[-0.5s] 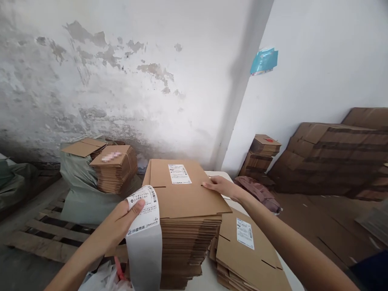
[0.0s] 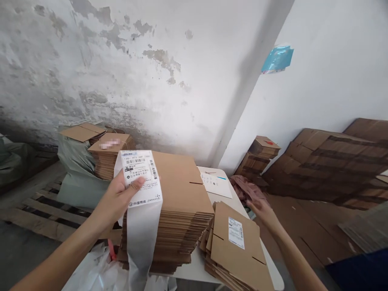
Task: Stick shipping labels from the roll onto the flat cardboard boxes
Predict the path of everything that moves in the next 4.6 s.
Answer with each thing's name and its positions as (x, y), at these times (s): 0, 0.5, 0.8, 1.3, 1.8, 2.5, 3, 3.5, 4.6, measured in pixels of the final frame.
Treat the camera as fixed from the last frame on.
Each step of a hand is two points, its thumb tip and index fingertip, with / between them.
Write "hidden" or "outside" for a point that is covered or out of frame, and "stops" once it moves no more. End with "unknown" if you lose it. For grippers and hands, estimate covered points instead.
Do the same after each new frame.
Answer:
strip of shipping labels: (142, 194) (146, 202) (141, 205) (136, 178) (128, 205) (133, 191) (156, 200) (127, 196) (140, 189)
flat cardboard box: (177, 183) (177, 183) (177, 183) (177, 183) (177, 183) (242, 235) (235, 246) (235, 246) hidden
white shipping label: (141, 176) (145, 199) (138, 206) (164, 142) (169, 164) (237, 221) (231, 233) (231, 233) hidden
white shipping label: hidden hidden hidden hidden hidden (130, 174) (161, 188) hidden (229, 225)
left hand: (146, 177)/(150, 167) (135, 168)/(148, 169) (119, 168)/(135, 163) (100, 165)/(113, 156) (135, 187)/(136, 185) (140, 175)/(142, 168) (151, 180)/(162, 179) (107, 170)/(115, 166) (146, 176)/(150, 161)
right hand: (236, 191)/(237, 184) (159, 186)/(157, 184) (150, 178)/(149, 159) (181, 130)/(181, 135) (167, 173)/(171, 159) (257, 215)/(262, 219) (170, 182)/(169, 176) unknown

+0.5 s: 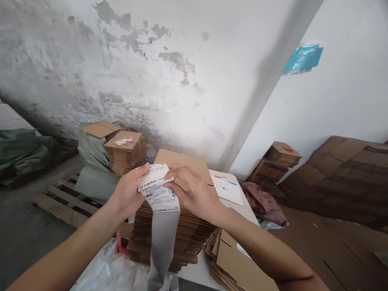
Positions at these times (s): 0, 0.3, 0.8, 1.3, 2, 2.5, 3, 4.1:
strip of shipping labels: (159, 198) (153, 200) (149, 175) (142, 199) (147, 186) (169, 197) (140, 191) (154, 185)
flat cardboard box: (185, 168) (185, 168) (185, 168) (185, 168) (253, 245) (245, 252) (245, 252) hidden
white shipping label: (160, 194) (151, 201) (180, 142) (180, 165) (247, 230) (243, 237) (243, 237) hidden
white shipping label: hidden hidden hidden hidden (145, 170) (173, 186) hidden (239, 232)
left hand: (149, 165)/(162, 167) (135, 164)/(149, 161) (118, 160)/(129, 153) (148, 183)/(149, 182) (154, 172)/(155, 166) (165, 178)/(174, 178) (123, 165)/(131, 162) (160, 174)/(163, 160)
right hand: (172, 184)/(170, 182) (164, 176)/(164, 158) (196, 132)/(196, 136) (178, 173)/(181, 160) (271, 226)/(276, 231) (182, 181)/(182, 175) unknown

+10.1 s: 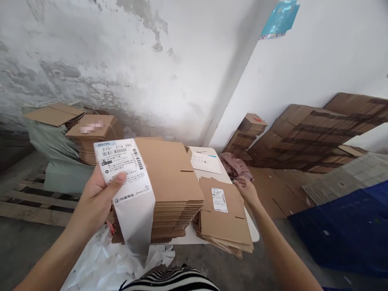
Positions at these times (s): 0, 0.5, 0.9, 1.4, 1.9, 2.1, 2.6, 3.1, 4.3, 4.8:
strip of shipping labels: (127, 186) (128, 203) (111, 197) (118, 205) (128, 187) (137, 193) (123, 182) (110, 204) (121, 204) (117, 207)
flat cardboard box: (165, 170) (165, 170) (165, 170) (161, 175) (213, 224) (213, 224) (213, 224) (213, 224) hidden hidden
white shipping label: (123, 170) (113, 216) (145, 174) (158, 157) (214, 207) (214, 207) (214, 207) (214, 207) hidden hidden
white shipping label: hidden hidden hidden hidden (125, 171) (155, 175) (143, 159) (156, 159) (219, 209) (219, 209)
white shipping label: hidden hidden hidden hidden hidden hidden hidden hidden (119, 213) (153, 159)
left hand: (129, 173)/(126, 156) (121, 166)/(138, 166) (83, 173)/(94, 167) (117, 175)/(122, 177) (131, 169)/(133, 157) (152, 183)/(157, 174) (85, 165)/(93, 157) (119, 189)/(121, 192) (114, 168)/(134, 167) unknown
right hand: (228, 171)/(232, 167) (150, 191)/(142, 192) unknown

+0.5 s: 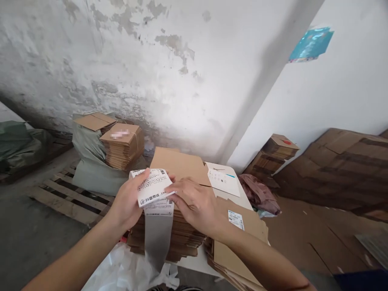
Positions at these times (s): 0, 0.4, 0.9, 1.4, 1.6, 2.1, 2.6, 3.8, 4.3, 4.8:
strip of shipping labels: (156, 202) (136, 197) (143, 204) (154, 190) (162, 196) (147, 185) (137, 202) (150, 202) (145, 205) (140, 207)
flat cardboard box: (181, 171) (181, 171) (186, 184) (234, 240) (234, 240) (234, 240) (234, 240) hidden hidden hidden
flat cardboard box: hidden hidden hidden hidden hidden hidden hidden (179, 174) (179, 174) (188, 191)
white shipping label: (159, 204) (174, 180) (182, 167) (234, 225) (234, 225) (234, 225) (234, 225) hidden hidden hidden
white shipping label: hidden hidden hidden (153, 175) (177, 183) (171, 166) (176, 169) (240, 228) stops
white shipping label: hidden hidden hidden hidden hidden hidden hidden (153, 207) (175, 168) (183, 172)
left hand: (153, 170)/(166, 172) (119, 172)/(127, 168) (146, 177)/(148, 180) (159, 174)/(160, 164) (176, 189)/(180, 183) (121, 165)/(128, 159) (146, 190)/(146, 193) (148, 170)/(161, 172) unknown

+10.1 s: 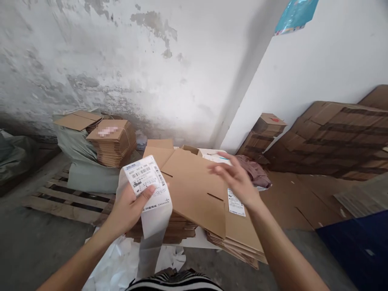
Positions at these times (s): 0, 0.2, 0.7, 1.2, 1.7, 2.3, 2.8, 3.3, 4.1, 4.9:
strip of shipping labels: (150, 196) (155, 201) (150, 187) (148, 204) (155, 202) (155, 203) (139, 199) (114, 203) (127, 206) (125, 214)
flat cardboard box: (191, 188) (191, 188) (191, 188) (191, 188) (201, 192) (251, 180) (242, 212) stops
flat cardboard box: hidden hidden hidden hidden (168, 175) (168, 175) (168, 175) (168, 175) (168, 175) (171, 183)
white shipping label: (147, 183) (161, 191) (184, 177) (189, 164) hidden hidden (238, 195) stops
white shipping label: hidden hidden hidden hidden hidden hidden (138, 191) (113, 192) (126, 205) (168, 166)
left hand: (156, 186)/(160, 176) (159, 192)/(167, 186) (123, 168)/(136, 163) (150, 187)/(153, 189) (157, 191)/(154, 197) (157, 186)/(158, 184) (147, 186)/(144, 180) (124, 187)/(115, 176) (109, 177)/(124, 172) (127, 198)/(123, 213)
right hand: (217, 174)/(217, 160) (167, 184)/(164, 177) (206, 159)/(203, 163) (184, 172)/(190, 160) (203, 176)/(190, 182) (261, 194)/(258, 183) (233, 199)/(233, 190) (226, 195)/(230, 186) (130, 196)/(127, 199) (179, 168)/(185, 167)

